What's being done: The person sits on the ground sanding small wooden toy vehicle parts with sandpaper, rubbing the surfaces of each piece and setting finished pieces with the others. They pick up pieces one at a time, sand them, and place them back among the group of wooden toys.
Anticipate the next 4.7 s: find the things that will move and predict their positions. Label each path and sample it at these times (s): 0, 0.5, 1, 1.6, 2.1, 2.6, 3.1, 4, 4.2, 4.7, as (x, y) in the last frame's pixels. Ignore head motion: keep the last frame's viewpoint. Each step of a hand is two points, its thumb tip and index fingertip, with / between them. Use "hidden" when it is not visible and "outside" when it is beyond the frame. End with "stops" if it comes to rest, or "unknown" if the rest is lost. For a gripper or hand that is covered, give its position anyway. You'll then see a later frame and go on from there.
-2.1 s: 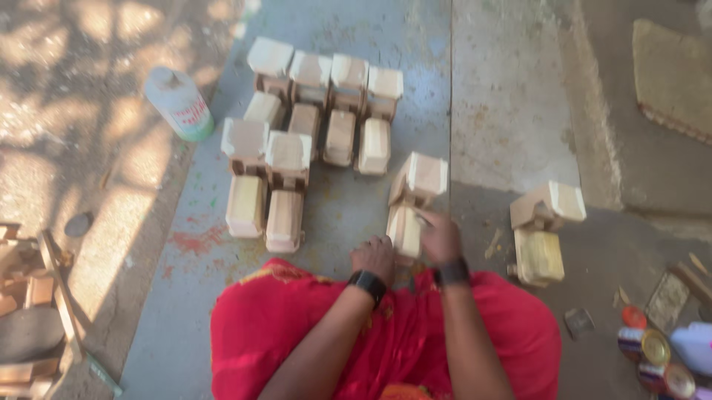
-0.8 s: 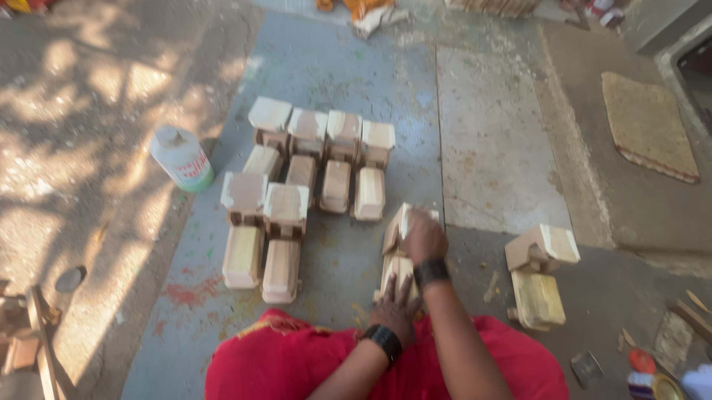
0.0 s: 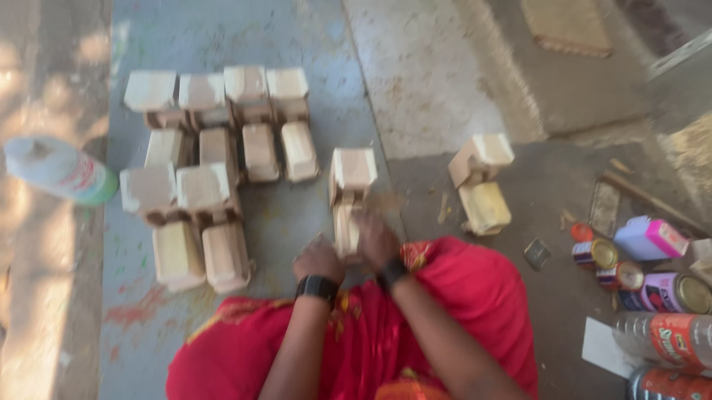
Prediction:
wooden toy vehicle: (352, 202) (351, 198) (350, 195) (351, 195) (347, 193) (345, 200) (339, 197) (298, 242) stops
small dark sandpaper piece: hidden hidden hidden hidden hidden (392, 213) (388, 246) (368, 252) (363, 242) (360, 237)
left hand: (338, 256)/(319, 240) (346, 256)/(329, 245) (358, 248)/(344, 234) (356, 246)/(343, 223) (357, 247)/(342, 223) (366, 248)/(337, 208) (369, 254)/(358, 194) (349, 256)/(348, 221) (350, 257)/(346, 222) (341, 251)/(343, 218)
right hand: (352, 253)/(356, 221) (361, 235)/(349, 217) (363, 233)/(355, 217) (369, 244)/(354, 228) (365, 236)/(356, 218) (387, 225)/(380, 212) (392, 245)/(386, 231) (367, 245)/(361, 236) (365, 245)/(364, 241) (360, 251)/(355, 234)

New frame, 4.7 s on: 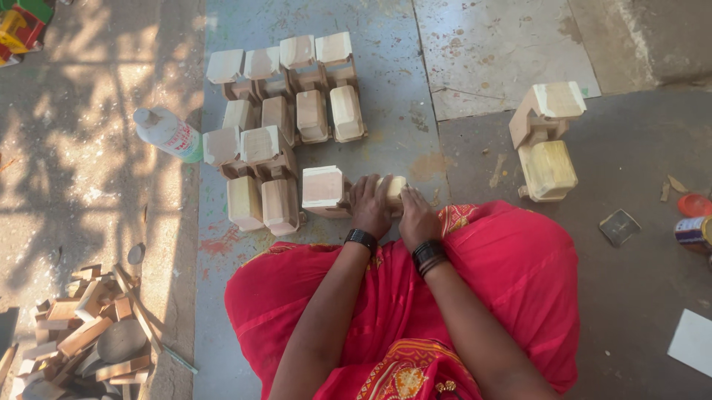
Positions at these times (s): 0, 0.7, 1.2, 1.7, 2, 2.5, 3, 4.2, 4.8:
wooden toy vehicle: (345, 193) (343, 194) (344, 193) (347, 193) (351, 190) (504, 141) stops
wooden toy vehicle: (274, 179) (274, 179) (274, 179) (274, 179) (274, 179) (274, 179) (274, 179) (372, 170) (385, 181)
small dark sandpaper piece: (406, 194) (401, 190) (413, 198) (420, 191) (558, 168) (578, 179) (589, 166) (406, 139) (404, 151)
left hand: (388, 208)/(390, 175) (399, 204)/(391, 173) (397, 210)/(392, 176) (409, 209)/(381, 179) (414, 202)/(381, 176) (497, 213)/(512, 150) (441, 197)/(456, 182) (393, 218)/(365, 178) (380, 189)/(382, 169)
right hand: (405, 208)/(400, 191) (402, 200)/(397, 184) (411, 194)/(414, 187) (424, 190)/(424, 183) (568, 175)/(569, 170) (586, 187)/(590, 179) (593, 172)/(593, 164) (407, 155)/(401, 145) (412, 153)/(403, 141)

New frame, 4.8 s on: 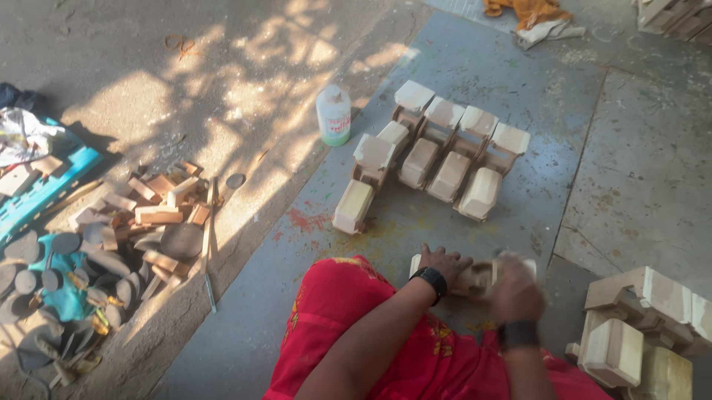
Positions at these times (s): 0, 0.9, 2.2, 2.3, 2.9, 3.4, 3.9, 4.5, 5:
wooden toy vehicle: (476, 278) (474, 274) (485, 266) (484, 266) (485, 265) (479, 256) (474, 260) (489, 267) (495, 265)
small dark sandpaper piece: (506, 263) (488, 303) (490, 292) (492, 289) (481, 294) (531, 307) (489, 284) (495, 299) (499, 290)
left hand: (456, 277)/(469, 262) (476, 323)/(473, 270) (475, 315)/(483, 263) (476, 312)/(483, 261) (482, 309)/(479, 260) (474, 295)/(473, 264) (448, 264)/(452, 256) (470, 290)/(474, 269) (486, 301)/(482, 267)
right hand: (513, 271)/(512, 255) (492, 315)/(491, 298) (495, 309)/(491, 288) (496, 312)/(491, 290) (490, 302)/(486, 282) (543, 310)/(539, 305) (489, 303)/(490, 283) (497, 304)/(498, 306) (497, 309)/(500, 293)

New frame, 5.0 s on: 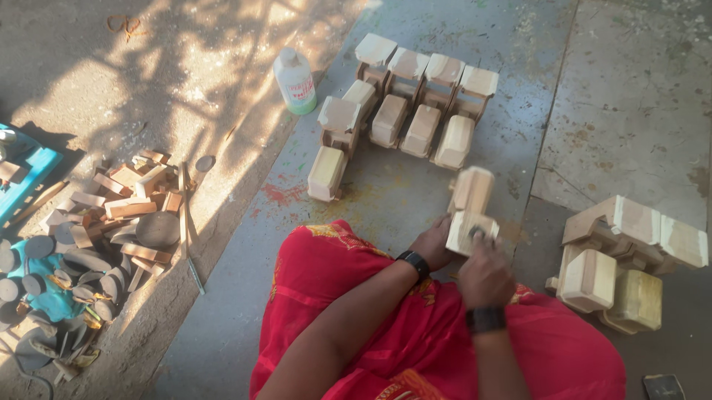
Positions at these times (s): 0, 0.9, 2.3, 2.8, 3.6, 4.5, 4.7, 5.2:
wooden toy vehicle: (471, 212) (471, 215) (457, 211) (444, 210) (409, 210) (412, 214) stops
small dark sandpaper piece: (477, 236) (462, 246) (474, 212) (493, 204) (467, 239) stops
left hand: (467, 248)/(461, 216) (471, 246)/(466, 214) (444, 229)/(444, 184) (433, 229)/(438, 183) (449, 253)/(448, 216) (449, 243)/(451, 216) stops
right hand: (477, 254)/(479, 239) (474, 252)/(468, 233) (486, 223)/(486, 201) (493, 218)/(493, 202) (464, 240)/(470, 246) (467, 246)/(472, 250) (465, 248)/(467, 248) (467, 248)/(472, 242)

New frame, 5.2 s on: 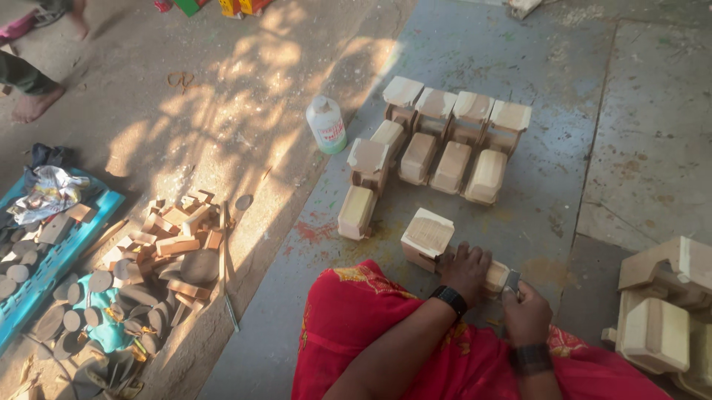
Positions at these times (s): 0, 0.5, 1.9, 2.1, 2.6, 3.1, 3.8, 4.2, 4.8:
wooden toy vehicle: (445, 253) (445, 253) (472, 270) (475, 270) (479, 272) (483, 274) (483, 275) (484, 275) (503, 285)
small dark sandpaper piece: (512, 282) (513, 283) (502, 264) (508, 263) (493, 280) (516, 263) (507, 277) (494, 292) (541, 297)
left hand: (483, 284)/(487, 254) (487, 290)/(489, 253) (478, 239)/(487, 241) (483, 243)/(493, 247) (485, 244)/(494, 247) (492, 250)/(501, 254) (491, 248)/(499, 255) (490, 251)/(497, 258) (509, 283)/(513, 272)
right hand: (508, 290)/(513, 283) (507, 290)/(512, 289) (499, 287)/(504, 265) (505, 286)/(505, 265) (500, 290)/(503, 270) (513, 294)/(513, 274) (514, 299)/(512, 278) (514, 299)/(511, 281) (539, 321)/(543, 299)

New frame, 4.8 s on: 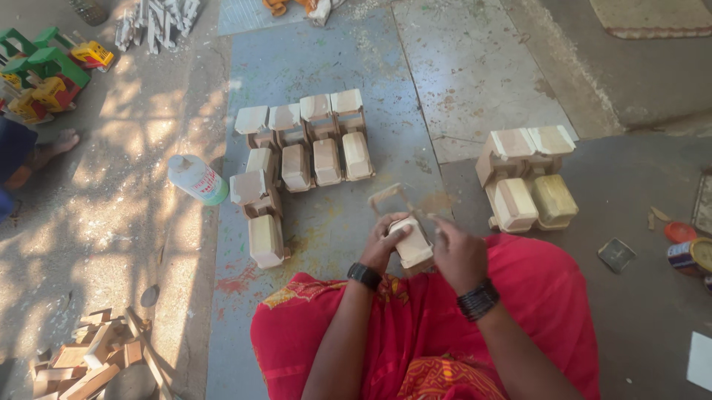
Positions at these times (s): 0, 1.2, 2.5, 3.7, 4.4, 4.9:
wooden toy vehicle: (405, 229) (392, 232) (390, 216) (391, 215) (404, 217) (380, 211)
small dark sandpaper piece: (428, 220) (407, 227) (397, 183) hidden (441, 199) (479, 183)
left hand: (407, 224)/(407, 216) (379, 221)/(390, 216) (412, 273)/(400, 222) (415, 257)/(411, 224) (383, 264)/(384, 217) (408, 235)/(395, 207)
right hand: (436, 238)/(431, 221) (406, 244)/(402, 236) (395, 188)/(391, 176) (379, 193)/(384, 180) (441, 197)/(441, 187) (489, 184)/(481, 174)

